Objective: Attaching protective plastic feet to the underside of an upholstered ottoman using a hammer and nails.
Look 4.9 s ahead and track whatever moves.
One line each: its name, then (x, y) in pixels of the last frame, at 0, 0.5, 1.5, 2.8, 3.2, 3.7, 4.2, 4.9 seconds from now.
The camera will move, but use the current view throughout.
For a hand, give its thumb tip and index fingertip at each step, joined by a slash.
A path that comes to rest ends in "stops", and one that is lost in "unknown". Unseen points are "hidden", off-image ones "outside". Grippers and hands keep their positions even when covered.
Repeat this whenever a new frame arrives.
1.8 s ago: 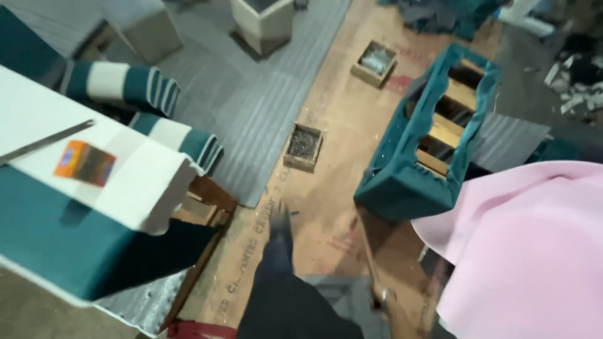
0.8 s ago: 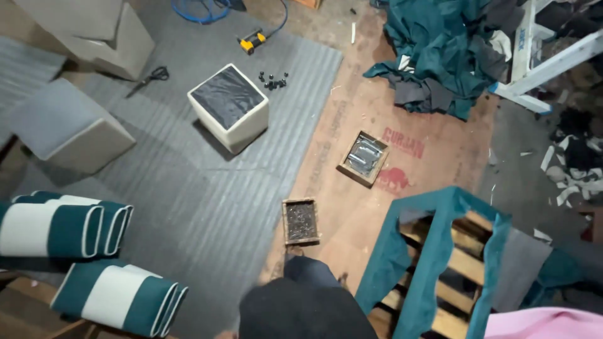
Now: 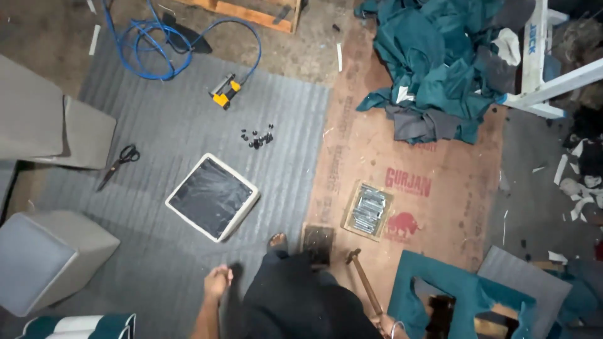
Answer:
wooden-handled hammer: hidden hidden outside (250, 92) (242, 107) stops
bunch of black plastic feet: (258, 138) (258, 138) (258, 138) (258, 138) (250, 139) (264, 137) (267, 143) (263, 165)
left hand: (227, 268)/(233, 273) (249, 213)/(252, 212) (308, 79)/(311, 79) (250, 137)/(245, 147) (255, 137)/(243, 145) (264, 138)/(259, 141) (273, 145)/(267, 144) (260, 160)/(257, 165)

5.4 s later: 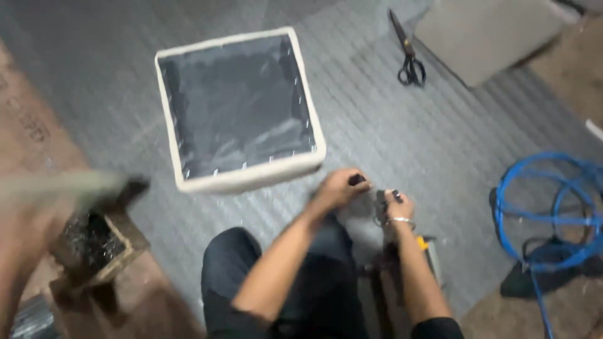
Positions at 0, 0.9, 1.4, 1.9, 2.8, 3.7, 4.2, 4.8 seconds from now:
small wooden box of nails: (92, 245) (92, 245) (92, 245) (149, 234) (144, 242) stops
bunch of black plastic feet: (358, 181) (377, 178) (366, 188) stops
single round black plastic foot: hidden hidden hidden hidden (302, 228) (232, 160) (196, 183) (227, 196)
left hand: (365, 188)/(359, 184) (381, 198)/(383, 197) (134, 231)/(128, 244) (181, 261)/(175, 256) (156, 239)/(152, 231) (173, 239)/(157, 226) (164, 241)/(162, 226) (144, 256)/(142, 250)
right hand: (387, 191)/(389, 195) (382, 187)/(399, 178) unknown

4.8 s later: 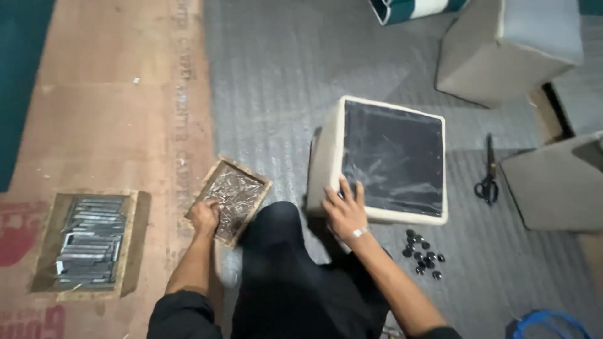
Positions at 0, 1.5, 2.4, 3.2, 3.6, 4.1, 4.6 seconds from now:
single round black plastic foot: (340, 196) (357, 213) stops
handful of steel nails: hidden (226, 201) (218, 206) (224, 208) (224, 213) (228, 205) (228, 216)
left hand: (218, 202)/(218, 196) (231, 196)/(230, 194) (194, 190)/(216, 185) (210, 192)/(221, 188) (206, 195)/(218, 195) (220, 199)/(230, 188) (211, 203)/(234, 196)
right hand: (331, 217)/(326, 203) (237, 190)/(227, 195) (234, 188)/(227, 192) (241, 202)/(241, 197) (225, 220)/(229, 216) (225, 206)/(226, 191) (246, 191)/(242, 195)

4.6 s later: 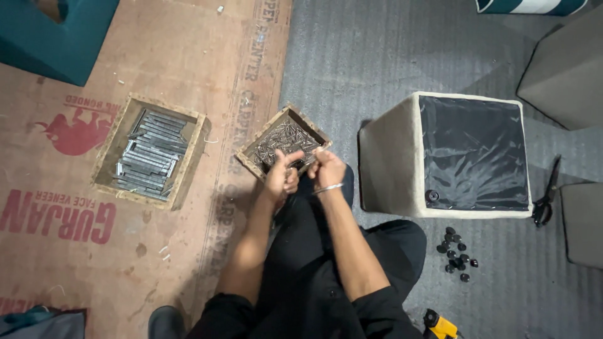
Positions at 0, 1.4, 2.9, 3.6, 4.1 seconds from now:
beige ottoman with black underside: (449, 155) (449, 155) (449, 155) (452, 160) (432, 183)
handful of steel nails: (291, 169) (297, 184) (297, 175) hidden hidden
left hand: (280, 152)/(300, 152) (278, 151)/(293, 160) (292, 154)/(300, 165) (379, 168)/(382, 178) (378, 162)/(377, 159)
right hand: (317, 149)/(312, 153) (304, 193)/(307, 187) (311, 190)/(312, 188) (518, 214)/(497, 201) (465, 256)/(453, 240)

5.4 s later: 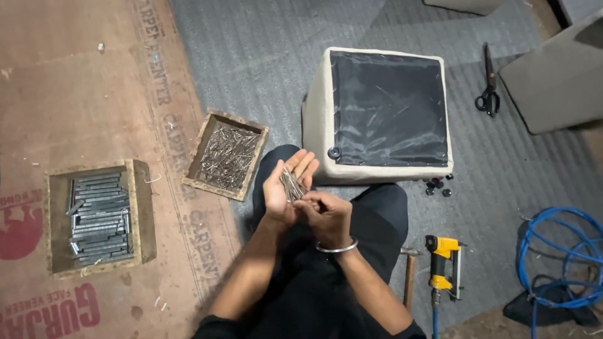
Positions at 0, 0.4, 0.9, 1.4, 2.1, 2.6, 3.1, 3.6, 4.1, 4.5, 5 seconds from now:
wooden-handled hammer: (410, 277) (410, 277) (410, 277) (410, 277) (410, 277) (410, 277) (410, 277) (409, 277) (458, 252) (417, 224) (379, 198)
single round black plastic foot: (334, 153) (334, 153) (334, 153) (334, 153) (341, 165) (347, 169) (342, 164) (344, 167) (343, 167) (344, 164) hidden
handful of steel nails: (291, 185) (298, 187) (302, 188) (310, 183) (303, 151) (326, 163) (331, 168) (331, 168) hidden hidden hidden
left hand: (277, 160)/(301, 155) (280, 160)/(303, 162) (287, 162)/(307, 164) (327, 176)/(331, 177) (327, 148)/(327, 145) (342, 156)/(344, 155) (343, 157)/(346, 161) (343, 159)/(347, 163) (340, 159)/(345, 163) (339, 158)/(344, 160) (344, 165)/(344, 160)
right hand: (298, 200)/(304, 196) (310, 198)/(313, 192) (324, 192)/(318, 197) (340, 193)/(334, 196) (339, 170)/(349, 156) (337, 170)/(348, 156) (412, 243)/(429, 242) (402, 289)/(410, 290) (446, 267)/(434, 267) (403, 246)/(404, 232) (383, 236)/(394, 220)

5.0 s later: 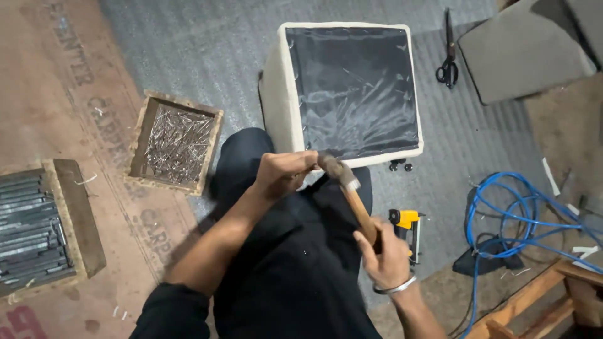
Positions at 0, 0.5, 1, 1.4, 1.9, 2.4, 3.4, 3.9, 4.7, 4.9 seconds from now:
wooden-handled hammer: (356, 202) (342, 190) (383, 209) (377, 209) (369, 196) (384, 236) (317, 192) (288, 143) (355, 133) (423, 175)
beige ottoman with black underside: (345, 96) (345, 96) (345, 96) (345, 96) (345, 96) (345, 96) (345, 96) (346, 80) (348, 71) (345, 72)
single round black plastic foot: hidden hidden hidden hidden (311, 155) (311, 155) (311, 155) (303, 139) (288, 99) (283, 87)
handful of steel nails: hidden hidden hidden hidden (291, 162) (291, 158) (283, 137) (281, 135) hidden hidden
left hand: (316, 163)/(316, 157) (311, 161)/(311, 162) (314, 162)/(315, 160) (312, 165)/(317, 159) (318, 177)/(305, 128) (317, 177)/(307, 133) (303, 161)/(306, 120) (299, 157)/(305, 115) (284, 127)/(299, 83) (266, 101)/(260, 76)
right hand: (357, 234)/(368, 217) (365, 230)/(371, 219) (372, 240)/(377, 228) (367, 238)/(369, 231) (377, 231)/(383, 224) (374, 238)/(371, 235) (356, 202)/(361, 190) (351, 182)/(351, 176) (384, 185)/(376, 189) (412, 203)/(399, 204)

